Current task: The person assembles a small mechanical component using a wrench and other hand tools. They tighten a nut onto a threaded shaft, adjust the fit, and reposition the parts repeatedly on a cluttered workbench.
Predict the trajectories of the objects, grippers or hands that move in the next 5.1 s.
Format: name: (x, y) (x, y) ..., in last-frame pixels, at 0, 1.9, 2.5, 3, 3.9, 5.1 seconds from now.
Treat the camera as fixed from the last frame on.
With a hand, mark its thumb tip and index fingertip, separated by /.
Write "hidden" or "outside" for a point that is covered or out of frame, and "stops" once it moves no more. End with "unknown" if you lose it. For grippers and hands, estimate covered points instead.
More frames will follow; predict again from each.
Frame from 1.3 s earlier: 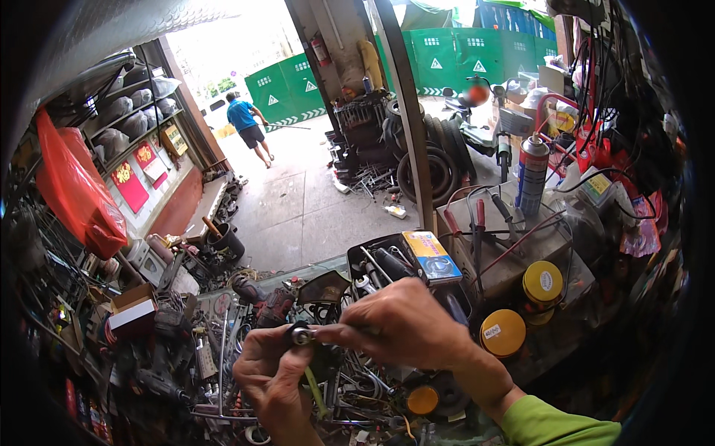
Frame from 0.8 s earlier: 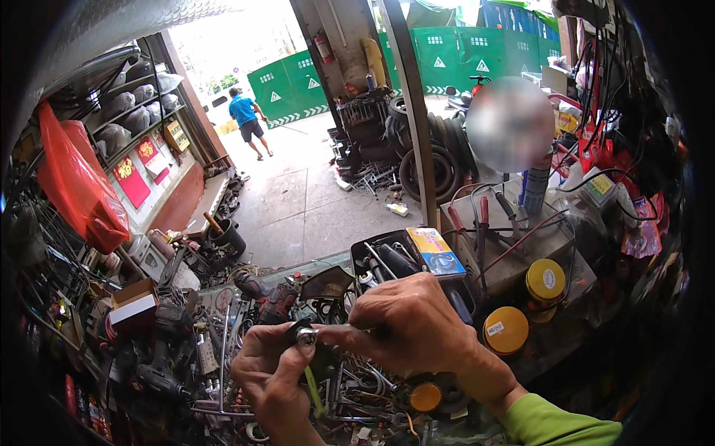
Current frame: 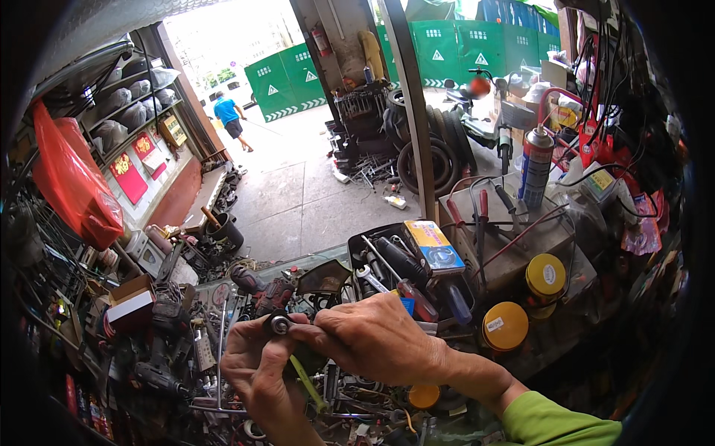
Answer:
small black and metal threaded component with green strap: (279, 323) (281, 324) (314, 328) (291, 319) (301, 333) (297, 331)
small metal wrench: (318, 329) (318, 323) (349, 313) (329, 316) (347, 319) (343, 326)
left hand: (284, 337)/(277, 327) (284, 333)/(275, 316) (311, 342)/(305, 325) (287, 333)/(281, 319) (298, 345)/(293, 332) (292, 345)/(289, 328)
right hand: (305, 338)/(335, 337) (305, 328)/(330, 321) (338, 328)/(378, 311) (310, 326)/(344, 324) (332, 331)/(365, 313) (322, 339)/(368, 323)

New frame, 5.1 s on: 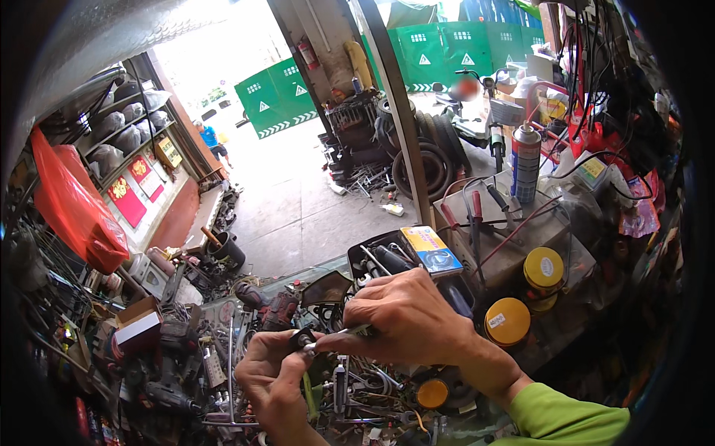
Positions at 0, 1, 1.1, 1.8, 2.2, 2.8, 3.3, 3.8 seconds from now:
small black and metal threaded component with green strap: (304, 340) (407, 389) (434, 395) (557, 355) (574, 327) (573, 316) (564, 340) (606, 305)
small metal wrench: (347, 332) (446, 395) (468, 397) (580, 351) (603, 319) (596, 314) (588, 331) (628, 289)
left hand: (300, 353)/(296, 338) (398, 402)/(397, 384) (424, 408)/(426, 388) (555, 362)/(551, 349) (572, 329)/(571, 320) (575, 326)/(570, 314) (565, 335)/(559, 325) (606, 315)/(595, 296)
right hand: (328, 345)/(370, 328) (426, 403)/(442, 399) (450, 404)/(465, 397) (574, 356)/(575, 361) (599, 328)/(601, 324) (592, 324)/(595, 313) (579, 337)/(578, 318) (612, 295)/(616, 273)

